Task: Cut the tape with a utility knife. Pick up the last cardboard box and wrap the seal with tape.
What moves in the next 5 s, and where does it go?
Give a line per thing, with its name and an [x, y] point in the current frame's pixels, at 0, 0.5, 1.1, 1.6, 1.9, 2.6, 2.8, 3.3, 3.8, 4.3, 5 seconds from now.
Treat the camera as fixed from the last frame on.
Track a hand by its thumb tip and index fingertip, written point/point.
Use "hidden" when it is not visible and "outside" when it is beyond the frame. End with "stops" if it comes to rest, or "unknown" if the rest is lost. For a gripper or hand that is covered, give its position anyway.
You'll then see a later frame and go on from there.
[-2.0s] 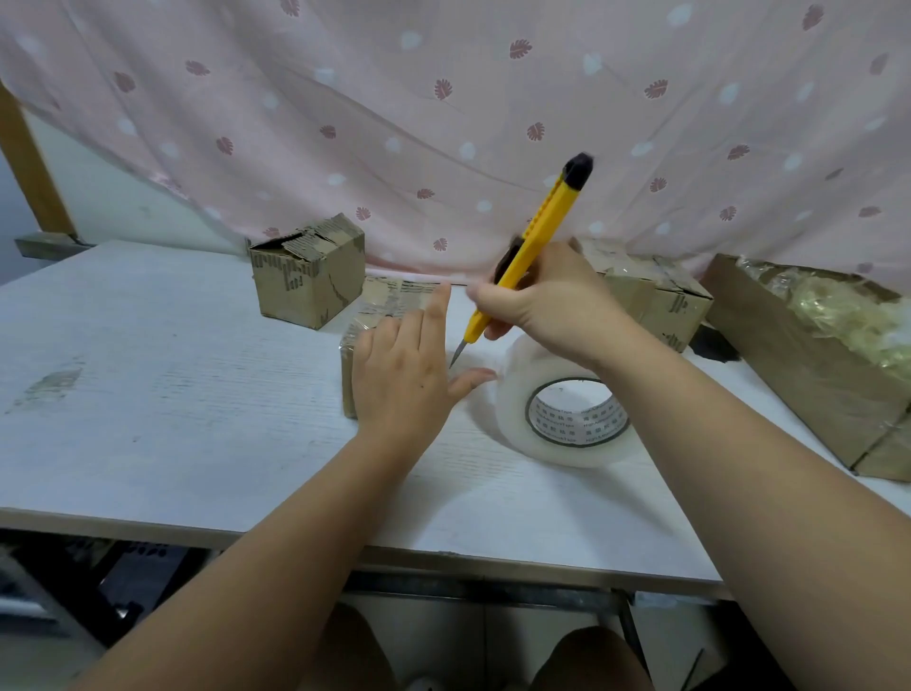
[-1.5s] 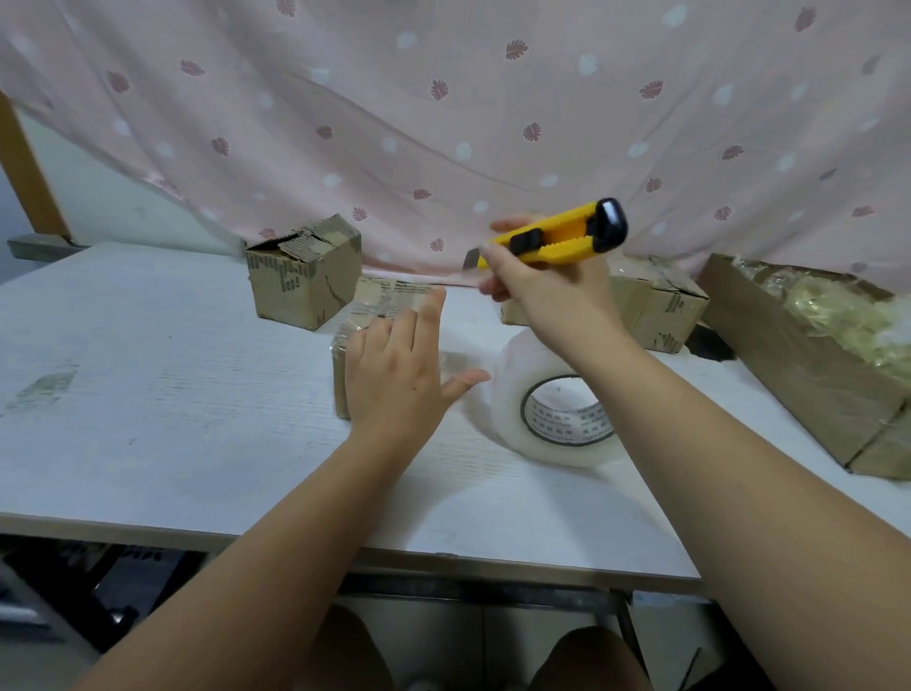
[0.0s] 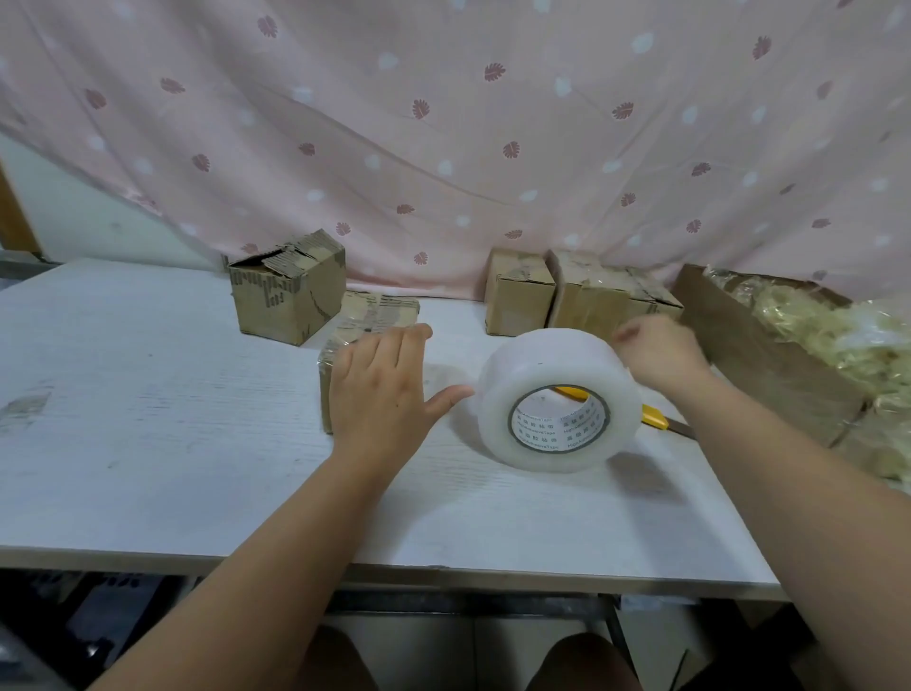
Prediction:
roll of clear packing tape: [558, 403] [558, 403] [558, 403] [558, 403] [558, 403] [558, 403] [558, 403] [474, 405] [488, 397] [488, 393] [485, 404]
small taped cardboard box: [366, 349] [368, 350] [369, 343] [352, 348] [293, 340] [277, 346] [279, 343] [323, 337] [383, 332] [439, 286] [492, 277]
left hand: [473, 373]/[416, 339] [473, 377]/[414, 333] [429, 409]/[411, 343] [353, 332]/[375, 316] [348, 329]/[345, 336] [335, 346]/[332, 339] [334, 348]/[332, 342] [379, 335]/[377, 329] [405, 329]/[410, 308] [457, 290]/[443, 294] [482, 286]/[478, 248]
right hand: [623, 340]/[616, 349] [447, 357]/[461, 365] [447, 385]/[447, 390] [410, 421]/[396, 398] [409, 424]/[400, 411] [383, 410]/[379, 412] [388, 414]/[378, 395] [438, 307]/[459, 314] [519, 302]/[501, 328] [501, 334]/[498, 354] [503, 344]/[493, 356]

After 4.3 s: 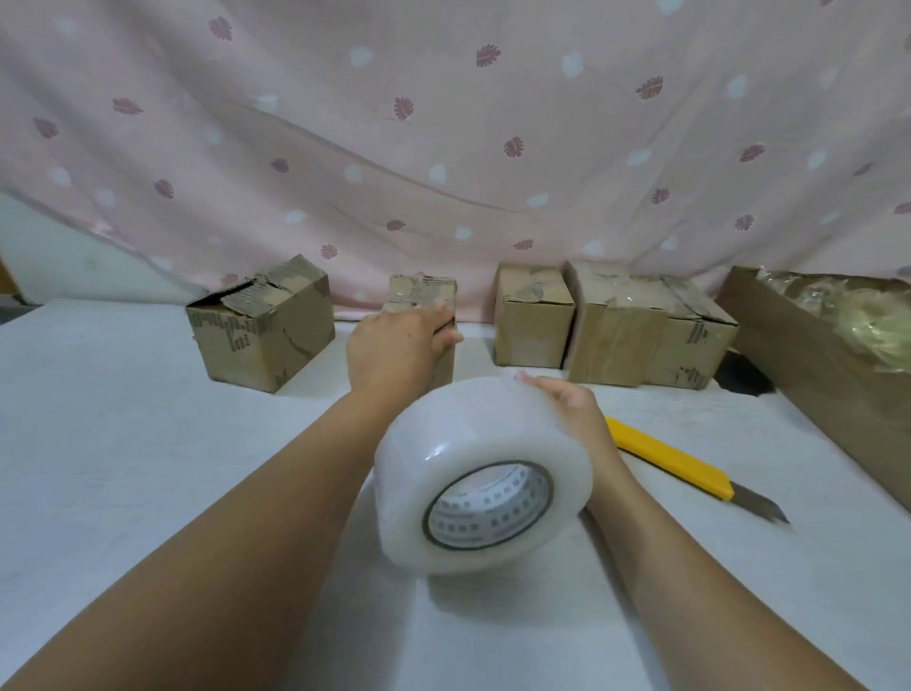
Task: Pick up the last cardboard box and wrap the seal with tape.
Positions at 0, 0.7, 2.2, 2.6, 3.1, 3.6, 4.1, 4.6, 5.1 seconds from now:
roll of clear packing tape: [483, 477] [468, 509] [490, 462] [488, 465] [404, 468] [450, 470] [666, 326] [616, 293] [579, 298]
small taped cardboard box: [420, 325] [491, 306] [447, 342] stops
small cardboard box with torn flaps: [262, 326] [262, 326] [292, 387] [299, 408] [299, 394] [299, 403] [388, 467] [491, 546] [485, 559]
left hand: [453, 320]/[439, 324] [486, 310]/[480, 266] [322, 410]/[278, 365] [336, 436]/[285, 389] [287, 434]/[277, 382] [326, 431]/[285, 382] [418, 478]/[405, 432] [506, 525]/[518, 483] [441, 369]/[458, 403]
right hand: [508, 374]/[503, 402] [511, 384]/[499, 402] [567, 368]/[516, 414] [492, 532]/[506, 458] [409, 507]/[447, 463] [441, 459]/[447, 431] [569, 348]/[547, 328] [583, 306]/[541, 319] [555, 314]/[531, 314]

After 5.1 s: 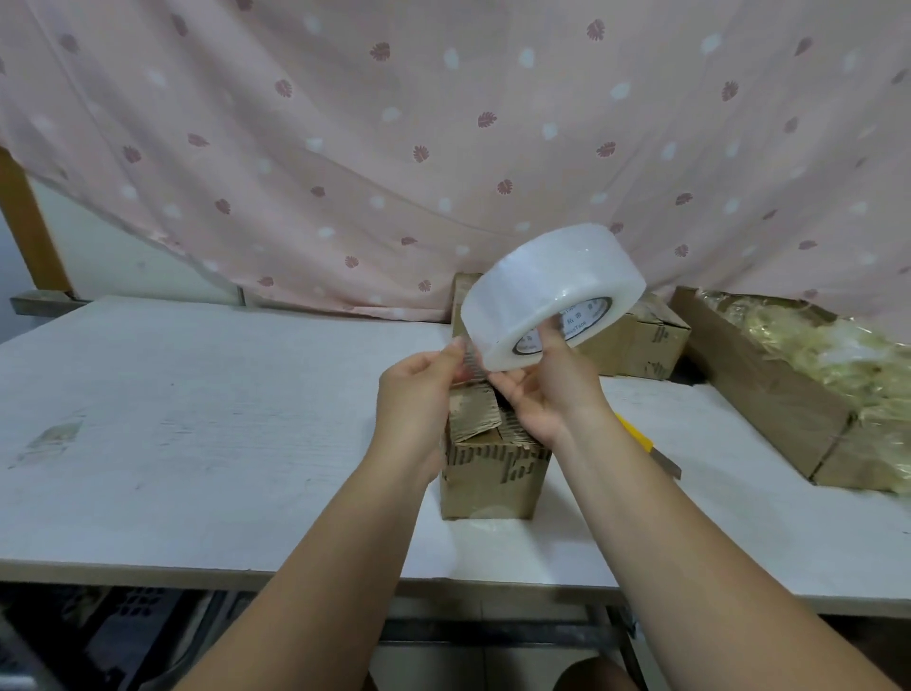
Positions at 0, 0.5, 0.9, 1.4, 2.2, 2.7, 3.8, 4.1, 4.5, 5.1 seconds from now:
roll of clear packing tape: [552, 296] [528, 290] [531, 298] [518, 296] [561, 301] [615, 335] [606, 352] [601, 349] [578, 350] [587, 358]
small cardboard box with torn flaps: [494, 449] [494, 449] [494, 449] [494, 449] [494, 449] [494, 449] [494, 441] [494, 440] [478, 446] [471, 442]
left hand: [460, 337]/[472, 359] [435, 358]/[444, 370] [429, 390]/[430, 394] [441, 375]/[438, 402] [448, 347]/[445, 375] [448, 355]/[438, 388] [452, 382]/[459, 408] [436, 427]/[427, 397] [535, 392]/[515, 323] [525, 404]/[487, 352]
right hand: [535, 305]/[519, 308] [527, 297]/[513, 304] [538, 297]/[527, 307] [525, 293]/[520, 309] [557, 337]/[562, 323] [606, 354]/[611, 348] [601, 377]/[614, 362] [599, 373]/[611, 354] [577, 376]/[585, 362] [608, 369]/[614, 345]

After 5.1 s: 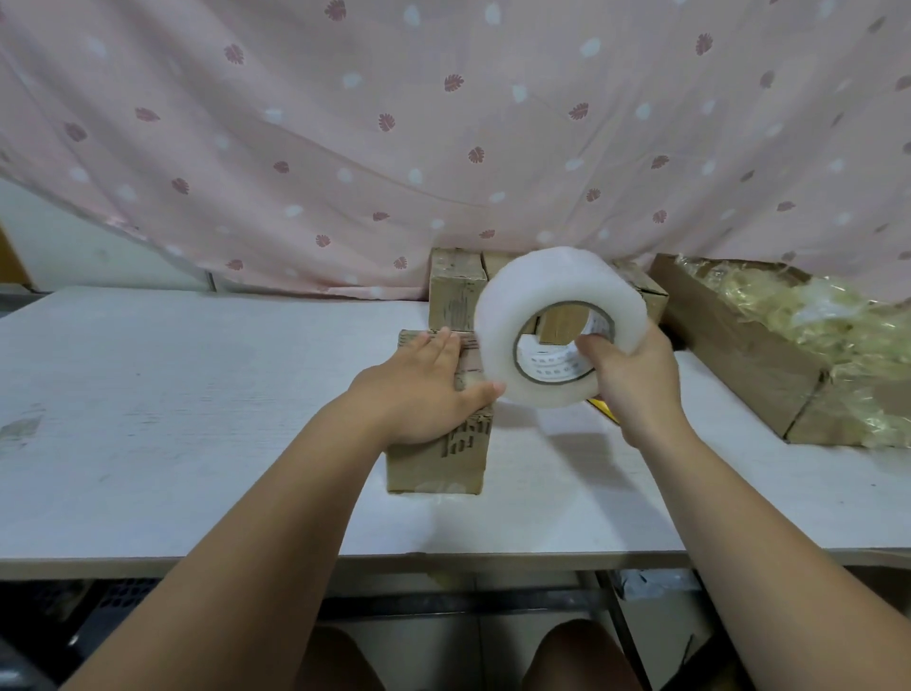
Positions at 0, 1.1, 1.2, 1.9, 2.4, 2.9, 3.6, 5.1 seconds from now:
roll of clear packing tape: [561, 328] [549, 335] [535, 322] [438, 306] [481, 306] [519, 322] [537, 359] [529, 345]
small cardboard box with torn flaps: [441, 417] [454, 419] [447, 416] [405, 435] [410, 430] [413, 426] [414, 426] [445, 437]
left hand: [497, 377]/[460, 326] [474, 352]/[485, 304] [442, 356]/[444, 304] [411, 388]/[408, 350] [413, 389]/[395, 332] [411, 382]/[390, 331] [411, 384]/[392, 333] [455, 379]/[450, 319]
right hand: [582, 338]/[588, 313] [574, 321]/[581, 327] [545, 318]/[561, 313] [453, 327]/[451, 338] [505, 310]/[503, 315] [541, 323]/[543, 326] [550, 357]/[556, 362] [551, 358]/[605, 324]

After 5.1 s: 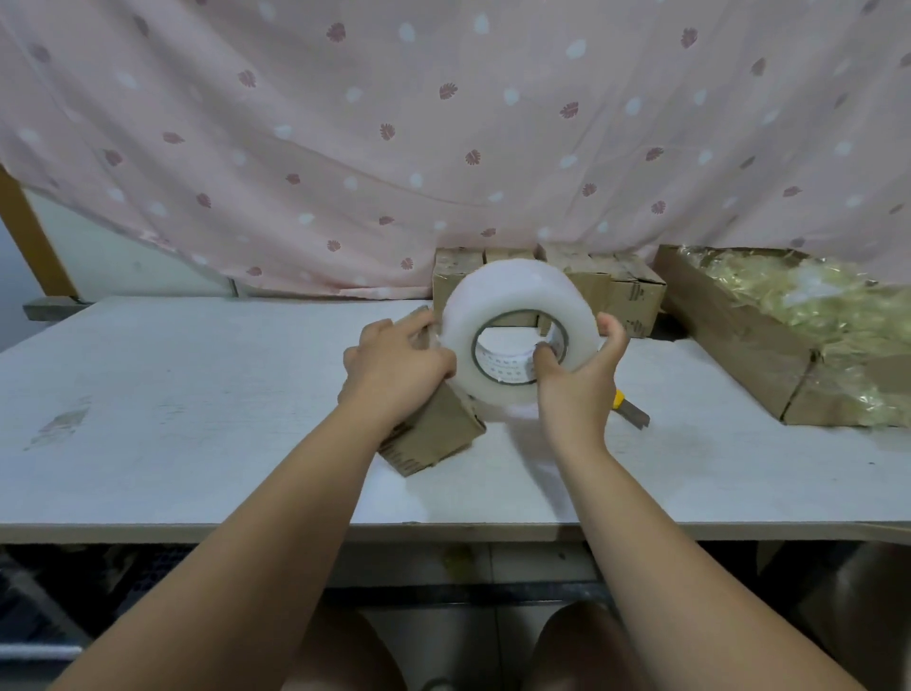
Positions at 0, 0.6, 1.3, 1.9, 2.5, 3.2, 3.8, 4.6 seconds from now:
roll of clear packing tape: [520, 333] [436, 297] [453, 295] [551, 336] [549, 367] [541, 352] [450, 301] [528, 305]
small cardboard box with torn flaps: [431, 413] [435, 415] [438, 412] [436, 399] [454, 406] [435, 398] [435, 406] [441, 398]
left hand: [444, 363]/[443, 310] [438, 375]/[427, 336] [435, 374]/[419, 326] [431, 372]/[430, 343] [430, 351]/[444, 299] [479, 363]/[462, 314] [414, 381]/[432, 340] [439, 363]/[440, 321]
right hand: [540, 345]/[592, 311] [429, 330]/[444, 326] [471, 298]/[474, 316] [558, 325]/[564, 324] [557, 360]/[587, 346] [556, 340]/[590, 327] [456, 331]/[464, 330] [540, 332]/[540, 313]

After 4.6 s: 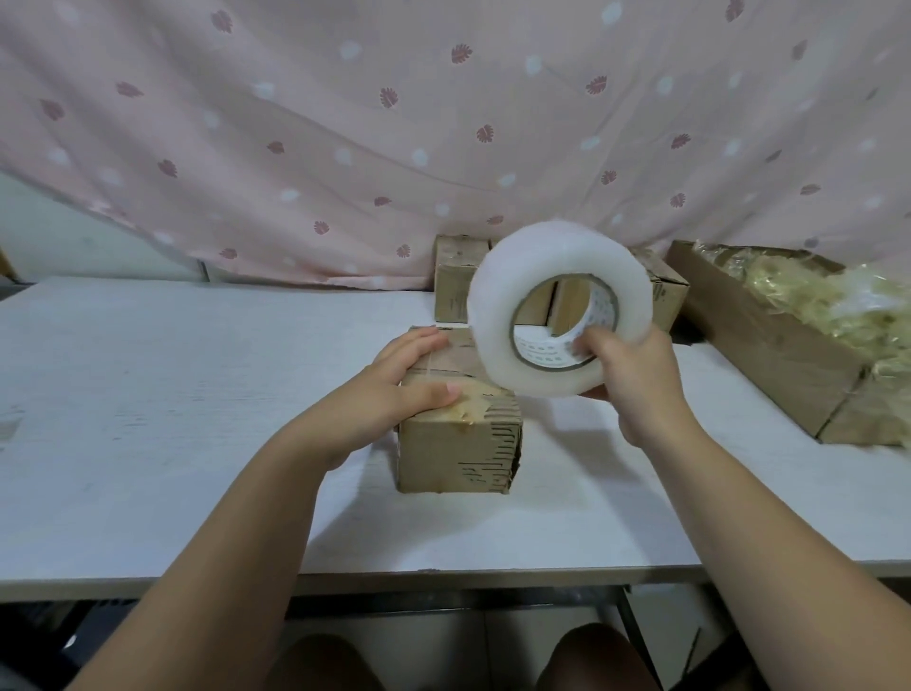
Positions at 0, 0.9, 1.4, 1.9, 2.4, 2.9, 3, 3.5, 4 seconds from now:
roll of clear packing tape: [559, 309] [577, 379] [563, 312] [437, 301] [520, 292] [525, 293] [553, 300] [564, 359] [555, 372]
small cardboard box with torn flaps: [458, 416] [457, 418] [465, 408] [438, 440] [443, 423] stops
left hand: [458, 376]/[455, 324] [541, 398]/[460, 334] [476, 357]/[440, 300] [440, 399]/[414, 326] [435, 391]/[418, 329] [432, 391]/[415, 330] [433, 390]/[414, 330] [433, 391]/[414, 332] [523, 378]/[458, 325]
right hand: [574, 341]/[573, 319] [594, 383]/[609, 373] [574, 307]/[617, 283] [457, 322]/[458, 310] [541, 308]/[543, 300] [553, 272]/[559, 304] [576, 271]/[578, 303] [579, 340]/[582, 358] [574, 358]/[584, 366]

